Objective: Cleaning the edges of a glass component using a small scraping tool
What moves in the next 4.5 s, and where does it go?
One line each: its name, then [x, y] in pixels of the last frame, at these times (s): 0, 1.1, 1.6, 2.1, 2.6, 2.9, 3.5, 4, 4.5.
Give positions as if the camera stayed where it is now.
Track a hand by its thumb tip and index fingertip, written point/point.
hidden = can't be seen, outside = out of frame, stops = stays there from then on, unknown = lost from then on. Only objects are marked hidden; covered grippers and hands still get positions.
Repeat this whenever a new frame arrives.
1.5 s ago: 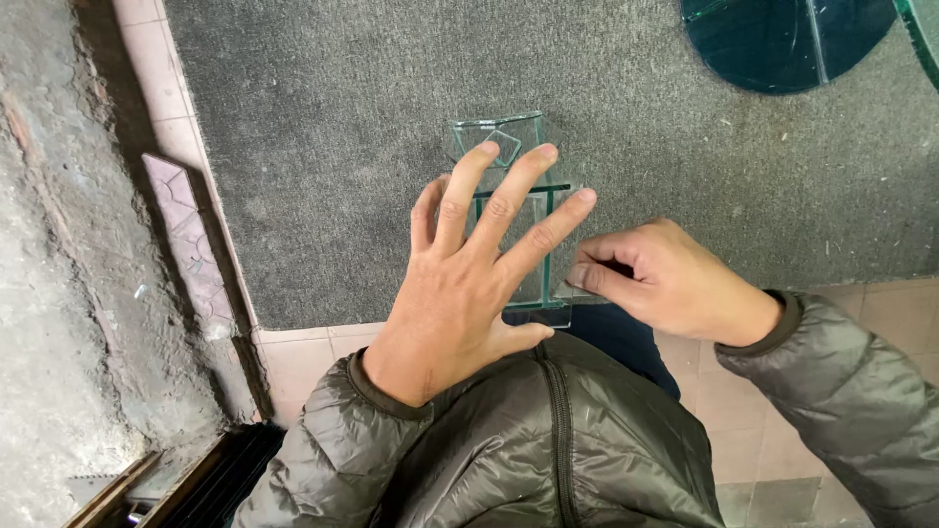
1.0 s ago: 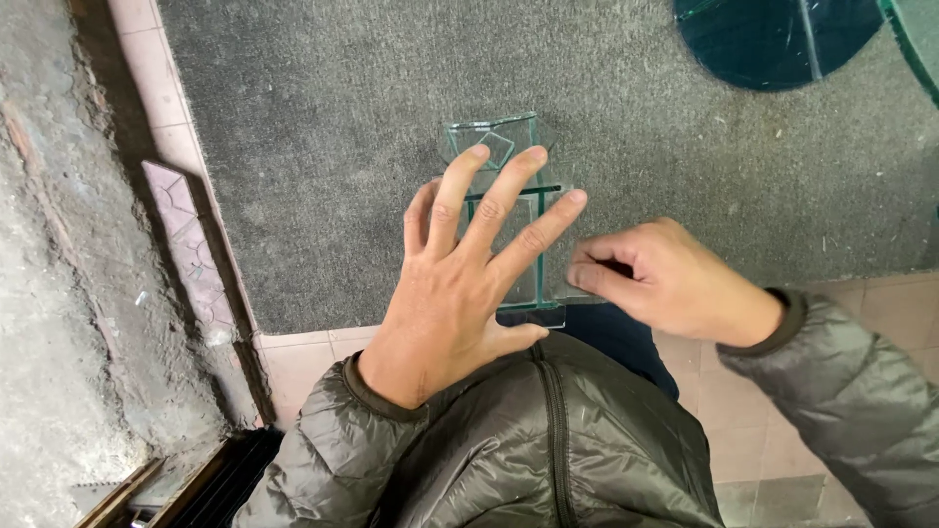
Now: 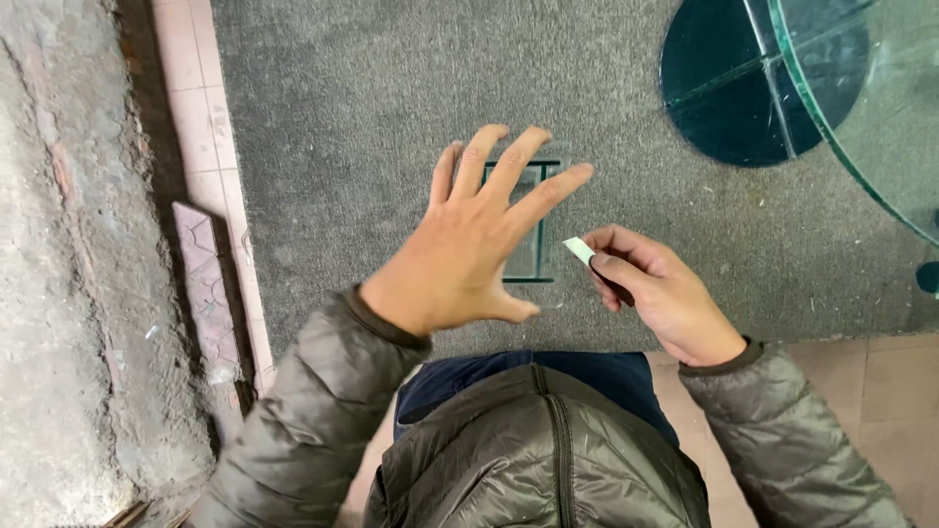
clear glass box component: [516, 227] [484, 238] [499, 240] [483, 248] [475, 239] stops
thin metal scraper blade: [596, 267] [658, 298] [563, 279] [536, 273] [524, 281] [526, 280] [523, 274] stops
left hand: [535, 317]/[586, 168] [443, 315]/[426, 287] [520, 200]/[519, 152] [496, 221]/[478, 178] [487, 223]/[467, 179] stops
right hand: [593, 255]/[576, 262] [662, 311]/[650, 293] [561, 245]/[558, 244] [537, 246]/[532, 240] [526, 250]/[526, 246] [529, 251]/[526, 245] [519, 245]/[523, 252] [522, 240]/[523, 244] [522, 237]/[522, 241]

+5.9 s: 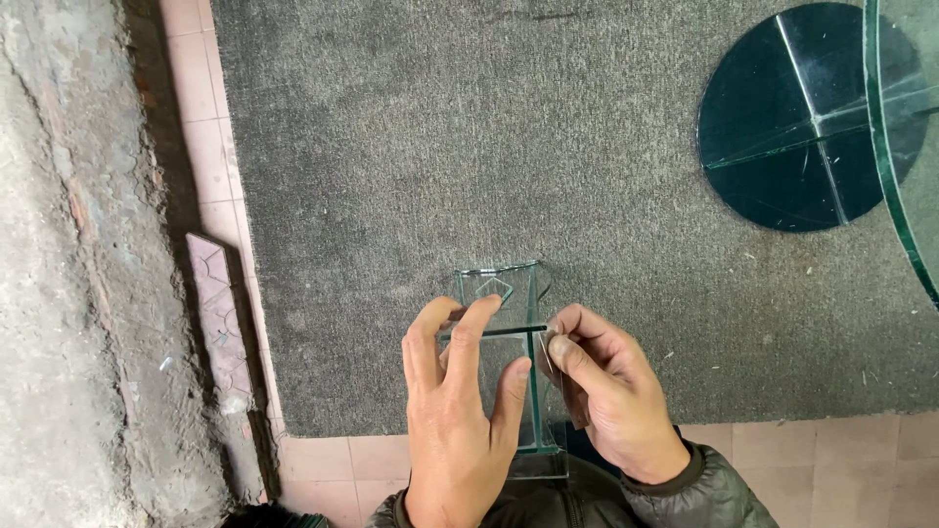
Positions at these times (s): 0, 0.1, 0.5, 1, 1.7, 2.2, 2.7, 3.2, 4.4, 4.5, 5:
thin metal scraper blade: [562, 377] [557, 377] [559, 378] [559, 381] [559, 380] [561, 382] [559, 380] [559, 380] [561, 377] [560, 379] [596, 362]
right hand: [552, 338]/[552, 349] [550, 335]/[549, 353] [549, 338]/[548, 349] [552, 344]/[552, 363] [545, 338]/[547, 353] [545, 339]/[554, 362] [546, 337]/[551, 356] [545, 338]/[551, 356] [556, 338]/[554, 346] [547, 335]/[552, 361] [592, 329]/[592, 350]

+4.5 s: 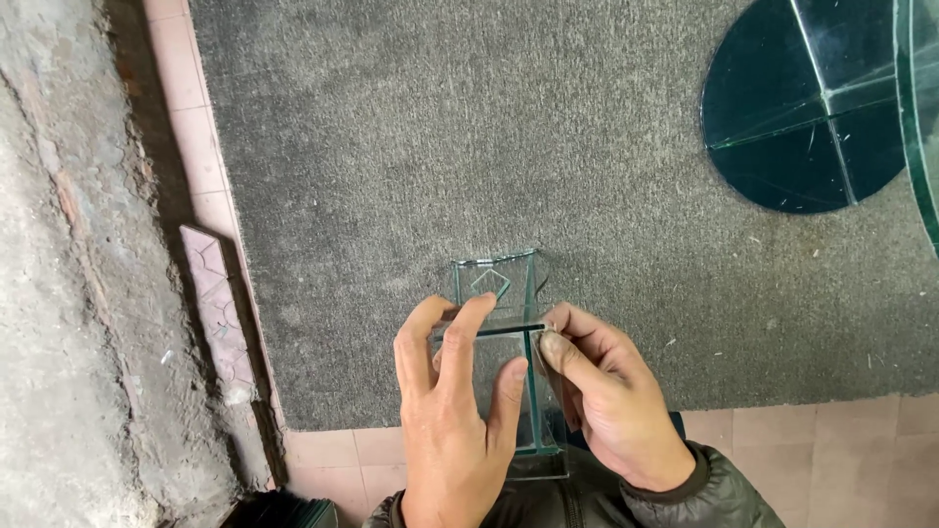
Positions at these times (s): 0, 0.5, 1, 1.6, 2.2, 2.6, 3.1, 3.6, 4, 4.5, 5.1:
thin metal scraper blade: [559, 377] [596, 359] [553, 363] [557, 364] [558, 367] [561, 368] [562, 369] [565, 363] [594, 370] [563, 369] [562, 367]
right hand: [545, 332]/[551, 359] [592, 324]/[592, 347] [561, 328]/[553, 314] [559, 330]/[560, 321] [562, 335]/[564, 324] [564, 338]/[565, 331] [565, 339]/[565, 332] [562, 331]/[563, 327] [576, 331]/[568, 320] [558, 334]/[559, 333] [559, 335]/[562, 336]

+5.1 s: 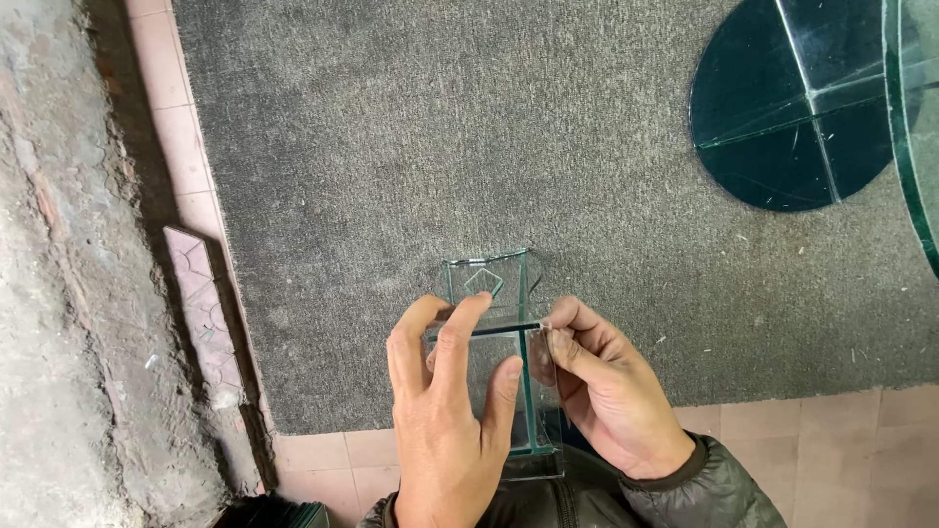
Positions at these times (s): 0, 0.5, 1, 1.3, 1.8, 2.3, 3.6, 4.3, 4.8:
thin metal scraper blade: [555, 367] [554, 355] [553, 353] [556, 354] [564, 346] [590, 360] [563, 342] stops
right hand: [551, 335]/[554, 336] [549, 319]/[546, 311] [546, 319]/[548, 313] [551, 320]/[543, 317] [566, 330]/[537, 305] [584, 348]/[545, 333] [560, 321]/[550, 319] [560, 332]/[555, 334] [552, 320]/[556, 326]

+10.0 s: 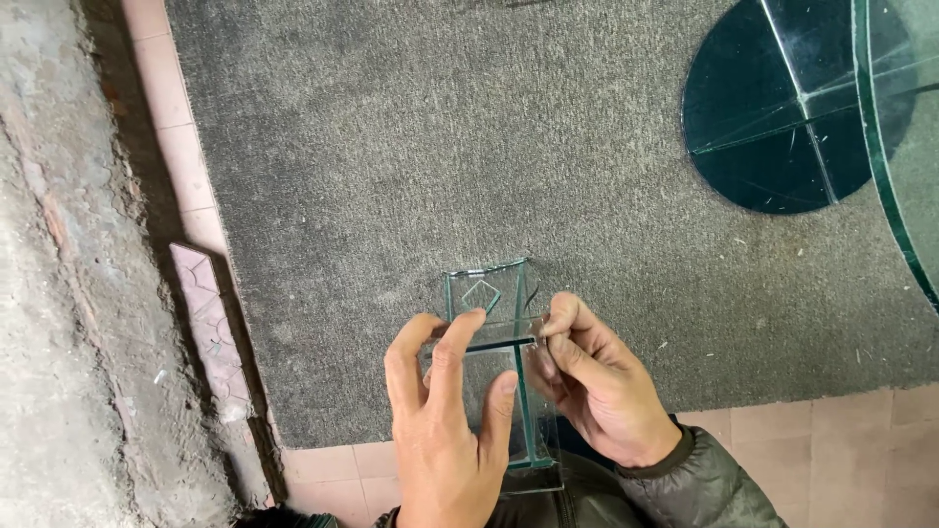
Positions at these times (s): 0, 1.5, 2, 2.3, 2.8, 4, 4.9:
clear glass box component: [489, 380] [488, 381] [487, 382] [488, 381] [486, 387] [489, 386] [449, 333]
thin metal scraper blade: [549, 355] [550, 354] [553, 355] [555, 352] [573, 336] [590, 340] [584, 370]
left hand: [505, 372]/[477, 317] [503, 370]/[480, 317] [505, 369]/[481, 318] [506, 369]/[482, 319] [505, 370]/[482, 319] [521, 354]/[510, 290] [551, 390]/[492, 291]
right hand: [554, 336]/[558, 343] [550, 336]/[550, 343] [552, 339]/[555, 342] [555, 339]/[556, 341] [572, 332]/[584, 330] [587, 326]/[560, 351] [590, 363]/[572, 353]

